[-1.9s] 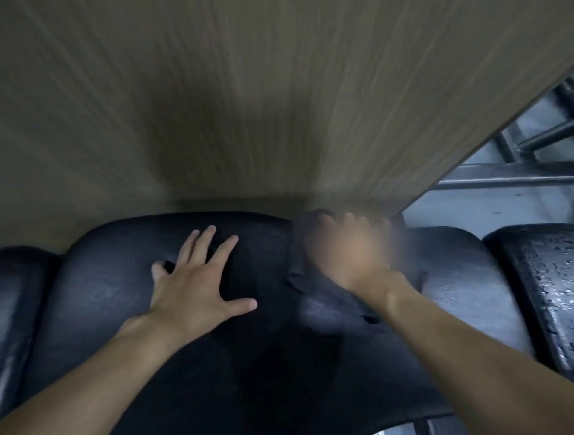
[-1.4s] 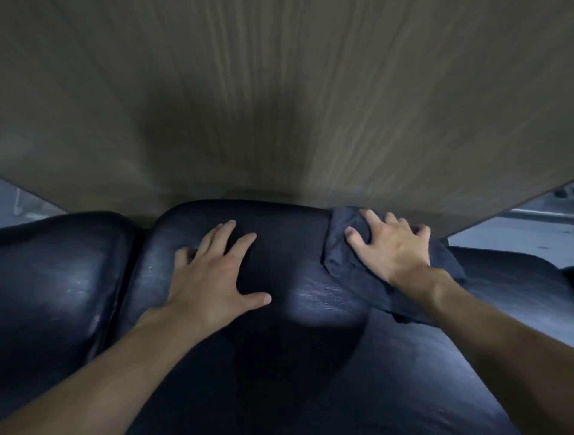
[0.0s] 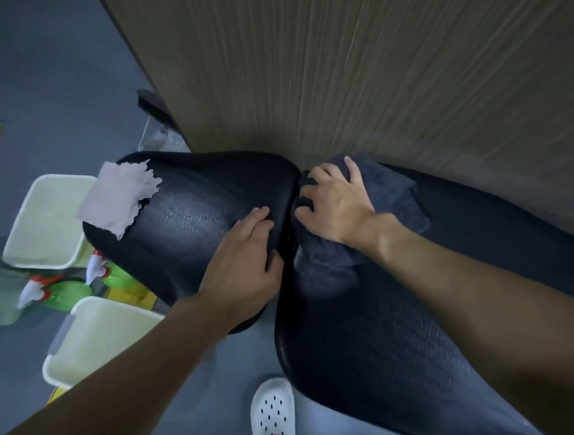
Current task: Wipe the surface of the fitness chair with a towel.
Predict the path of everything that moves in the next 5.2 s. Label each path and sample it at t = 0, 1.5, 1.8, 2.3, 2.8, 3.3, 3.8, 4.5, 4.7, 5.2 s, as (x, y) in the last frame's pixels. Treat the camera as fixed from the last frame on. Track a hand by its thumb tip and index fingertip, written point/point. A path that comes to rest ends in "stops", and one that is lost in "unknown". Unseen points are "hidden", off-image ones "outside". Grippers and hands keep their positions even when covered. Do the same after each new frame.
dark gray towel: (357, 215) outside outside outside outside outside outside outside outside outside
left hand: (275, 247)/(272, 214) outside outside outside outside outside outside outside outside outside
right hand: (298, 203)/(301, 203) outside outside outside outside outside outside outside outside outside

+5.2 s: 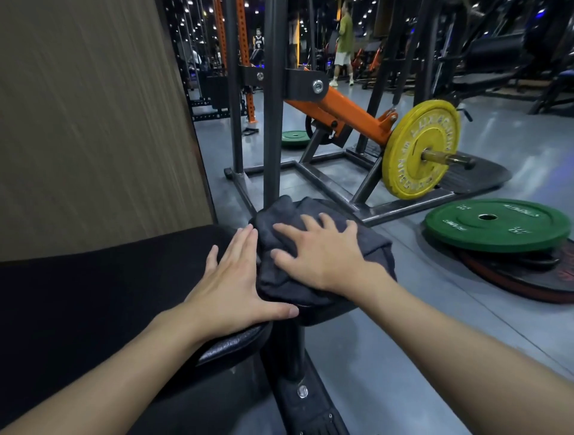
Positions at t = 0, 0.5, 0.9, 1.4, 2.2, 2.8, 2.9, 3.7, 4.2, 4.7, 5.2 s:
dark gray towel: (318, 251) (344, 247) (328, 273) (340, 282) (360, 259) (354, 238) (350, 235) (297, 217) (286, 221) (314, 248) (338, 271)
left hand: (299, 310)/(256, 221) (271, 267)/(267, 238) (269, 253)/(267, 242) (267, 254)/(270, 243) (287, 273)/(258, 226) (285, 274)/(253, 226) (286, 274)/(253, 231) (272, 273)/(239, 234) (260, 275)/(222, 232) (236, 266)/(222, 232) (260, 248)/(257, 229)
right hand: (275, 248)/(276, 221) (312, 236)/(314, 213) (312, 285)/(315, 252) (322, 289)/(339, 258) (352, 248)/(370, 223) (343, 234)/(345, 209) (339, 231)/(340, 206) (256, 212)/(261, 213) (241, 223)/(248, 226) (271, 284)/(278, 284) (317, 323)/(290, 295)

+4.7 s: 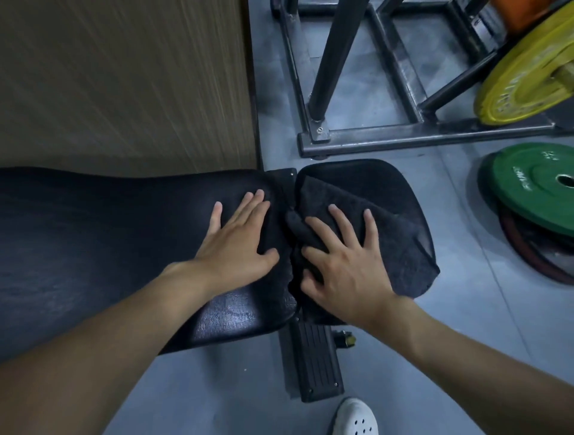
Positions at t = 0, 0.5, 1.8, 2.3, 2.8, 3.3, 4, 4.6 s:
dark gray towel: (359, 247) (370, 275) (375, 233) (358, 244) (327, 223) outside outside outside
left hand: (277, 248)/(266, 195) (305, 243)/(305, 207) (313, 236)/(313, 231) (331, 241)/(323, 229) (321, 208)/(313, 203) outside outside outside
right hand: (307, 275)/(312, 266) (338, 321)/(321, 286) (332, 237)/(358, 198) (397, 223)/(413, 232) (334, 224)/(343, 204) outside outside outside

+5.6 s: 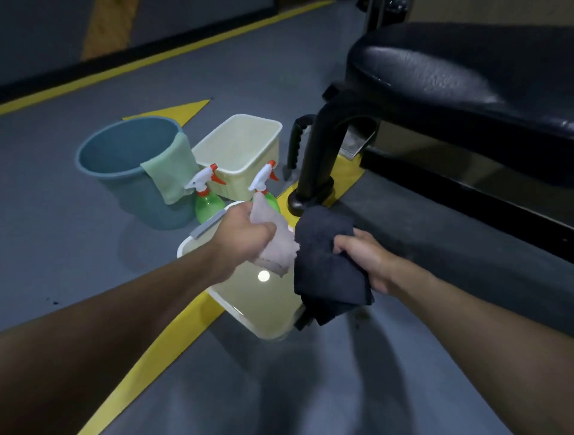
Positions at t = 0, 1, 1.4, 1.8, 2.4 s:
pale pink cloth with scalloped edges: (273, 237) (286, 264) (283, 282) (268, 324) (264, 356)
left hand: (267, 230)/(274, 221) (275, 247)/(283, 241) (274, 266)/(278, 257) (260, 291)/(267, 291) (246, 306)/(239, 305)
right hand: (335, 253)/(328, 243) (315, 241)/(344, 232) (317, 241)/(346, 214) (276, 284)/(277, 266) (277, 305)/(275, 292)

